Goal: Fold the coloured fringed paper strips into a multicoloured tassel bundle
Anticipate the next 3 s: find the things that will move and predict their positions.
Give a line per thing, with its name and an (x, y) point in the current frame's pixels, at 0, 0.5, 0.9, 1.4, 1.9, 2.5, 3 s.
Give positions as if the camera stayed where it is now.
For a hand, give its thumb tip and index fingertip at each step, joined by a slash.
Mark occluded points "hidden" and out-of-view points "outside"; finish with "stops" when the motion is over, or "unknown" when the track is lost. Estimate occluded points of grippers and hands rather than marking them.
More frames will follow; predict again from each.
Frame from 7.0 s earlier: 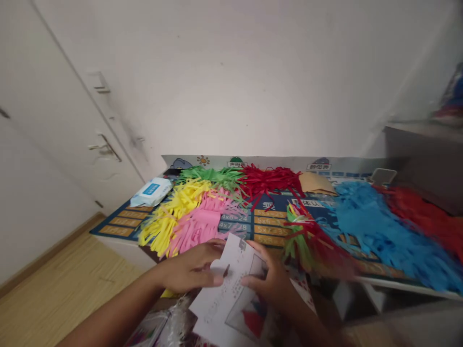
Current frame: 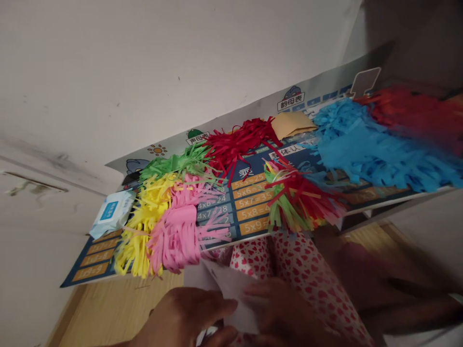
white printed packaging card: (228, 297) (233, 306) (238, 308) (242, 311) stops
left hand: (234, 327)/(241, 311) (232, 327)/(239, 321) (236, 327)/(239, 330) (238, 331)/(259, 310) (244, 334)/(274, 311) (232, 322)/(263, 302) (243, 330)/(269, 319)
right hand: (258, 342)/(262, 332) (255, 345)/(254, 344) outside/(253, 342) (263, 322)/(247, 314) outside/(250, 308) (262, 334)/(261, 325) (264, 339)/(267, 338)

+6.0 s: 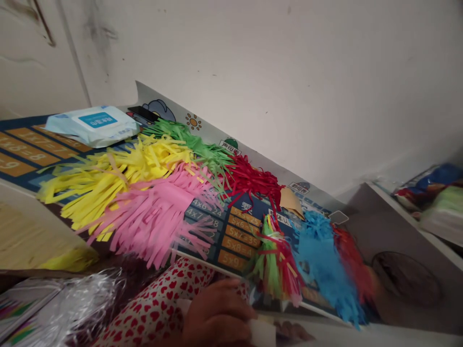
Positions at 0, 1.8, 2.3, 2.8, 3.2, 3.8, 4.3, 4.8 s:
white printed packaging card: (262, 333) (241, 346) outside hidden (231, 274) (222, 246) (221, 244) (221, 241)

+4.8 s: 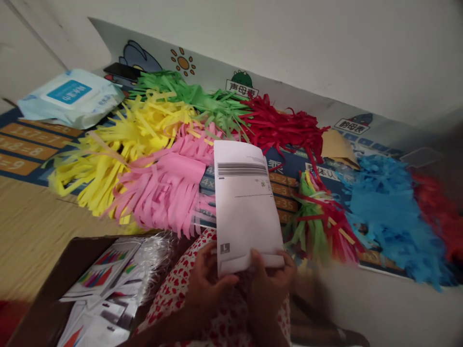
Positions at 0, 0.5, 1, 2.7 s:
white printed packaging card: (246, 207) (274, 200) outside (282, 291)
left hand: (234, 270)/(223, 250) (221, 280)/(223, 284) (238, 335)/outside (270, 268)/(279, 270)
right hand: (258, 251)/(276, 251) (247, 272)/(245, 269) unknown

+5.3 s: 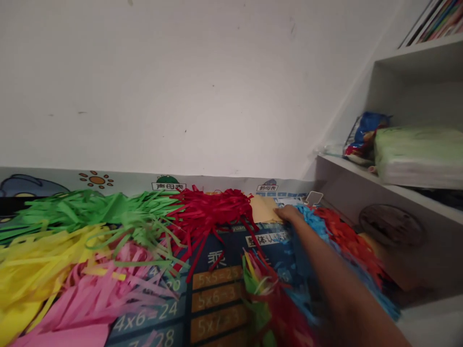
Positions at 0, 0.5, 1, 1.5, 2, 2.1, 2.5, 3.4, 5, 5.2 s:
tan paper sheet: (266, 209) (282, 182) outside outside outside outside outside outside (141, 328) (149, 248)
right hand: (277, 205)/(281, 204) (303, 182)/(301, 184) unknown

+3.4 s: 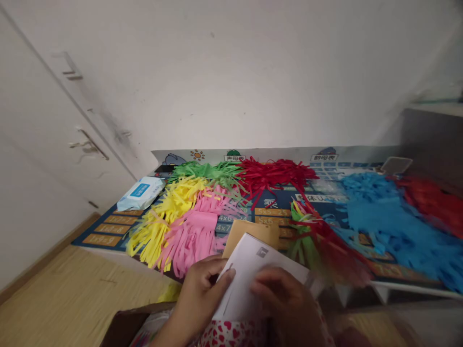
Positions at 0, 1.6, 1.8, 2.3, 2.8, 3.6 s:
white printed packaging card: (257, 280) (249, 266) (266, 226) (259, 215) (262, 217) (277, 220)
tan paper sheet: (250, 239) (231, 214) (229, 183) (212, 189) stops
multicoloured tassel bundle: (318, 243) (318, 243) (318, 243) (318, 243) (322, 227) (358, 323)
left hand: (237, 268)/(240, 283) (211, 245)/(208, 235) (205, 196)/(206, 195) (241, 246)/(256, 226) (250, 238)/(257, 220) (272, 253)/(284, 236)
right hand: (258, 286)/(260, 289) (328, 285)/(322, 269) (318, 260)/(308, 253) (263, 258)/(255, 250) (333, 224)/(325, 202) (300, 259)/(289, 243)

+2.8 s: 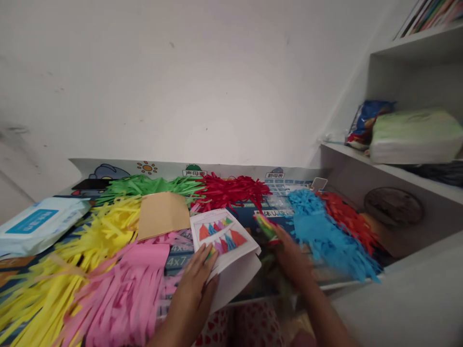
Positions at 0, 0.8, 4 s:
white printed packaging card: (224, 246) (239, 246) (235, 327)
multicoloured tassel bundle: (281, 255) outside hidden
left hand: (211, 275)/(218, 251) (235, 287)/(246, 263) (198, 328)/(210, 308)
right hand: (286, 244)/(279, 222) (261, 289)/(251, 271) (253, 325)/(252, 304)

